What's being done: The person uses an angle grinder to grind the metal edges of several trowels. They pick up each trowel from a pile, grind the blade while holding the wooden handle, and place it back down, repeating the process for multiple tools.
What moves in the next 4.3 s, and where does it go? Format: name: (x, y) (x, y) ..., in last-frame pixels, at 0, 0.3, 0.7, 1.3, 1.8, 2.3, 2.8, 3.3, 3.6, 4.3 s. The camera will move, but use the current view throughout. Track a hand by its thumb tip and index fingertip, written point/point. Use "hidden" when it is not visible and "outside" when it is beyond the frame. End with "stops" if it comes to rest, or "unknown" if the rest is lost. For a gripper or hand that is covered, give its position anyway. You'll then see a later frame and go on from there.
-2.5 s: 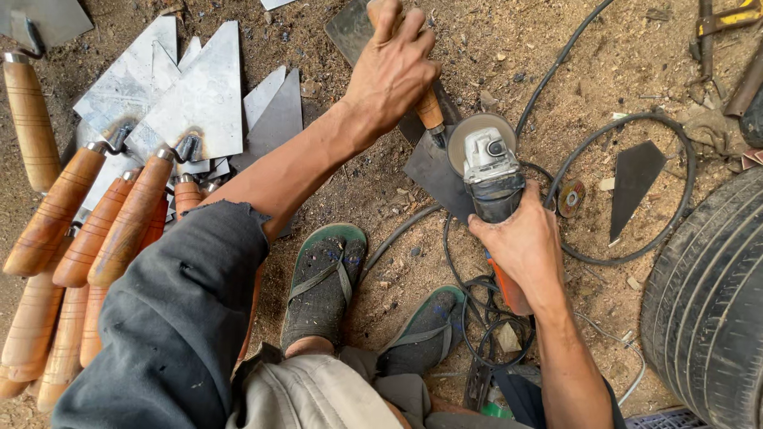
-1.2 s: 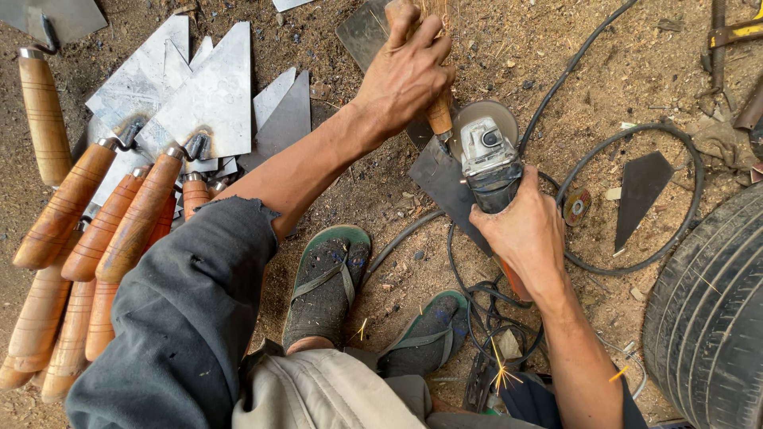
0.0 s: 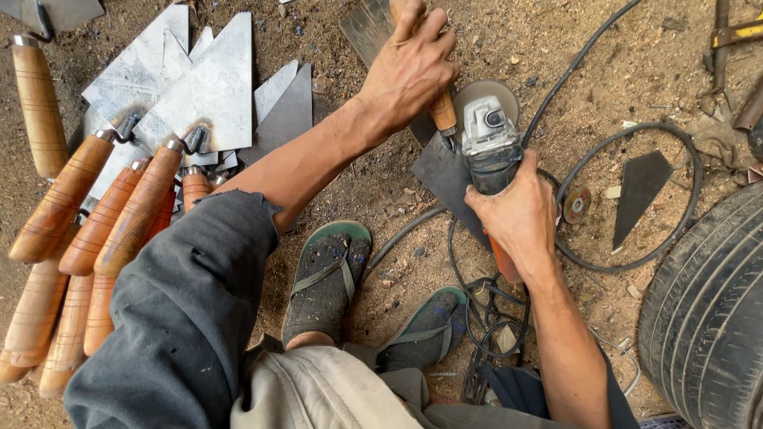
orange and black angle grinder: (492, 161) (495, 164) (499, 172) (501, 183) (501, 175) (508, 179) (511, 178) (528, 192) (488, 187) (495, 196)
trowel with brown wooden handle: (446, 126) (446, 130) (446, 126) (445, 127) (445, 125) (448, 120) (446, 120) outside (26, 47) (14, 62)
trowel with orange-brown wooden handle: (170, 153) (170, 153) (170, 153) (170, 153) (170, 153) (170, 153) (170, 153) (170, 153) (170, 153) (154, 165)
left hand: (437, 76)/(441, 73) (432, 76)/(439, 74) (432, 75)/(440, 72) (425, 73)/(432, 75) (424, 74)/(432, 72) (422, 74)/(430, 68) (417, 73)/(424, 67) (142, 56)/(119, 25) (9, 83)/outside (157, 162)/(144, 152)
right hand: (472, 194)/(514, 166) (475, 193)/(519, 164) (477, 203)/(516, 176) (480, 210)/(518, 184) (478, 203)/(520, 175) (485, 207)/(522, 184) (486, 206)/(525, 185) (491, 214)/(515, 189) (459, 219)/(476, 193) (462, 222)/(478, 199)

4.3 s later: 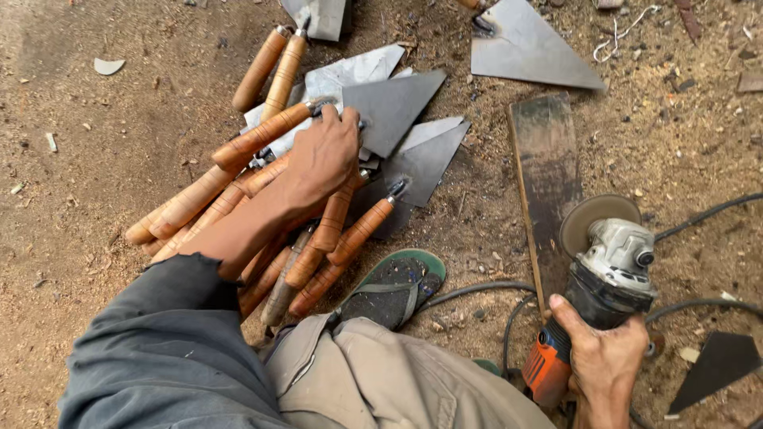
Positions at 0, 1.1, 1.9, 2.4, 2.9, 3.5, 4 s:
orange and black angle grinder: (602, 292) (588, 292) (579, 293) (595, 278) (605, 278) (615, 279) (608, 285)
trowel with orange-brown wooden handle: (340, 133) (540, 245) (540, 249) stops
left hand: (352, 132)/(348, 122) (534, 298)/(534, 285) (535, 302)/(538, 286) (531, 300)/(529, 287) (522, 300)/(521, 288) (524, 301)/(520, 287) (533, 301)/(529, 288)
right hand: (559, 299)/(582, 287) (557, 304)/(600, 306) (552, 305)/(600, 305) (562, 294)/(609, 295) (575, 296)/(625, 291) (579, 295)/(634, 293) (573, 300)/(615, 297)

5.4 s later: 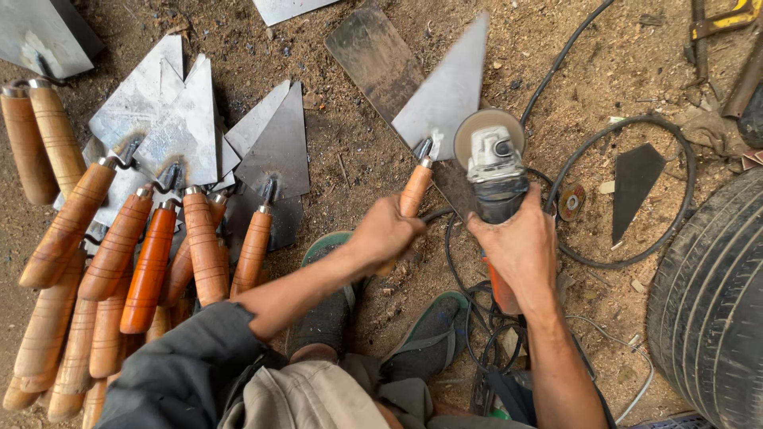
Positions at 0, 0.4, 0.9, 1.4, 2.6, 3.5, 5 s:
orange and black angle grinder: (498, 187) (495, 188) (491, 183) (489, 187) (475, 161) (478, 160) (495, 169)
trowel with orange-brown wooden handle: (423, 169) (421, 127) (433, 128) (432, 130) (429, 132) (428, 127) (431, 118)
left hand: (418, 223)/(413, 211) (389, 108)/(375, 108) (406, 80)/(394, 84) (409, 80)/(390, 84) (406, 87)/(393, 87) (405, 84)/(391, 85) (390, 85)/(386, 89)
right hand: (472, 218)/(510, 191) (474, 216)/(511, 189) (472, 213)/(511, 188) (472, 216)/(511, 189) (464, 192)/(502, 155) (462, 192)/(501, 161) (475, 201)/(513, 176)

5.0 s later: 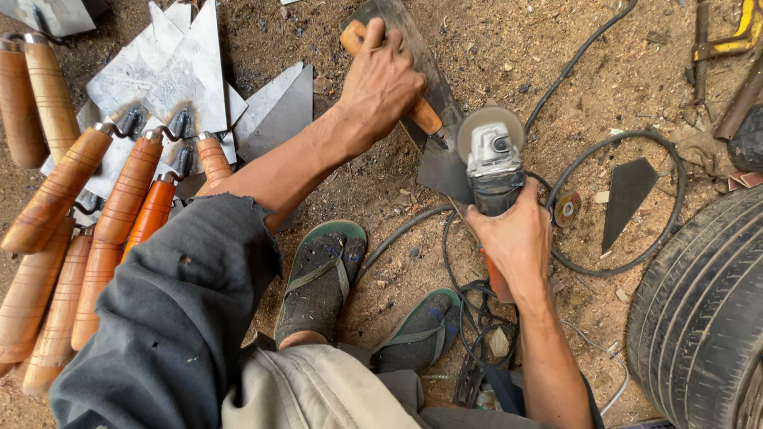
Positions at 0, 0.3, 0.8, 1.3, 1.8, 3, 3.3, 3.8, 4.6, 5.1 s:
orange and black angle grinder: (496, 182) (521, 197) (419, 201) (449, 201) (516, 197) (469, 199) (471, 193) (473, 183) (476, 177) (483, 165)
trowel with orange-brown wooden handle: (434, 126) (386, 104) outside outside stops
trowel with reddish-orange ringed handle: (150, 142) (150, 142) (150, 142) (169, 158) (310, 144) (425, 175) stops
left hand: (398, 91)/(393, 94) (334, 107)/(336, 95) outside (153, 169)/(132, 150) (318, 209)/(309, 179) (438, 233)/(431, 220) (438, 232)/(430, 219) (436, 232)/(429, 220) (432, 236)/(428, 219) (428, 237)/(424, 224)
right hand: (474, 213)/(513, 191) (479, 214)/(508, 198) (398, 239)/(406, 213) (422, 234)/(432, 209) (478, 221)/(492, 202) (451, 225)/(497, 199) (453, 221)/(492, 198) (457, 214)/(495, 191) (460, 206)/(499, 178) (468, 194)/(509, 163)

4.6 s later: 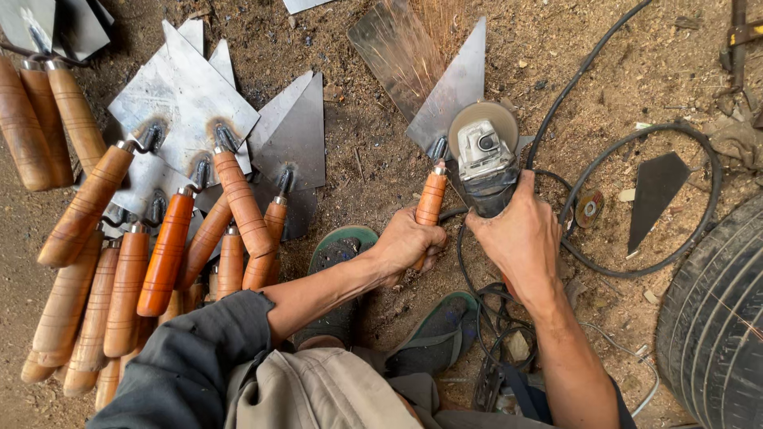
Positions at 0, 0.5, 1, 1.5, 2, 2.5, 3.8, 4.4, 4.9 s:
orange and black angle grinder: (489, 181) (497, 168) (500, 170) (499, 177) (491, 182) (490, 192) (489, 201) (531, 190) (509, 191)
trowel with reddish-orange ringed handle: (436, 176) (437, 179) (438, 178) (439, 174) (436, 172) (435, 172) (440, 165) (428, 155) (448, 130)
left hand: (445, 242)/(441, 224) (441, 243)/(437, 229) (444, 243)/(441, 223) (447, 240)/(441, 224) (451, 237)/(442, 224) (451, 236)/(442, 223) (449, 227)/(442, 209) (381, 176)/(382, 162) (424, 83)/(409, 79)
right hand: (473, 212)/(513, 181) (481, 198)/(524, 164) (481, 205)/(517, 175) (476, 212)/(519, 181) (473, 219)/(509, 193) (471, 224)/(508, 197) (471, 231)/(506, 206) (501, 220)/(540, 194) (489, 224)/(528, 197)

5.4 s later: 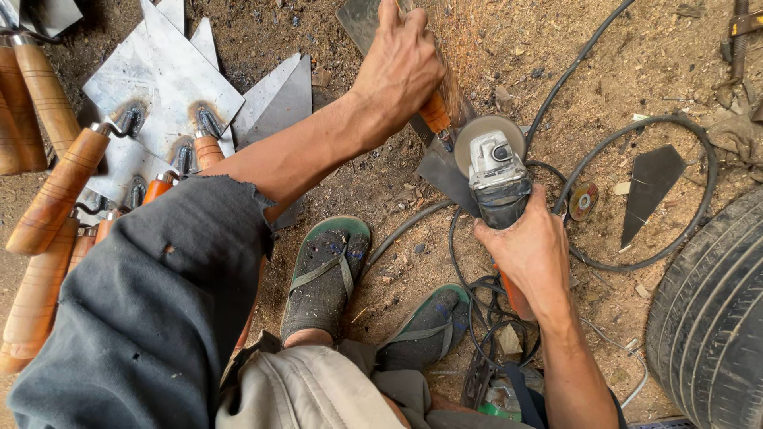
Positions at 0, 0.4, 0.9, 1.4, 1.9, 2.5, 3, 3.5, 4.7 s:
orange and black angle grinder: (501, 192) (496, 183) (489, 170) (491, 167) (494, 172) (496, 179) (495, 183) (523, 182) (522, 206)
trowel with reddish-orange ringed handle: (441, 127) (439, 128) (437, 130) (434, 134) (438, 131) (435, 127) (435, 124) (431, 126) outside
trowel with pale orange ringed handle: (206, 142) (206, 142) (206, 142) (206, 142) (206, 142) (206, 142) (206, 142) (206, 142) (190, 161)
left hand: (410, 77)/(399, 77) (413, 77)/(402, 80) (413, 73)/(400, 75) (414, 78)/(401, 77) (411, 80)/(398, 80) (405, 79)/(396, 78) (403, 79)/(390, 85) (380, 103)/(381, 94) (214, 177)/(162, 140)
right hand: (480, 223)/(523, 196) (480, 218)/(521, 187) (472, 201)/(518, 167) (471, 197)/(516, 167) (473, 202)/(516, 172) (474, 209)/(516, 182) (473, 212)/(518, 187) (491, 213)/(533, 199) (487, 228)/(504, 205)

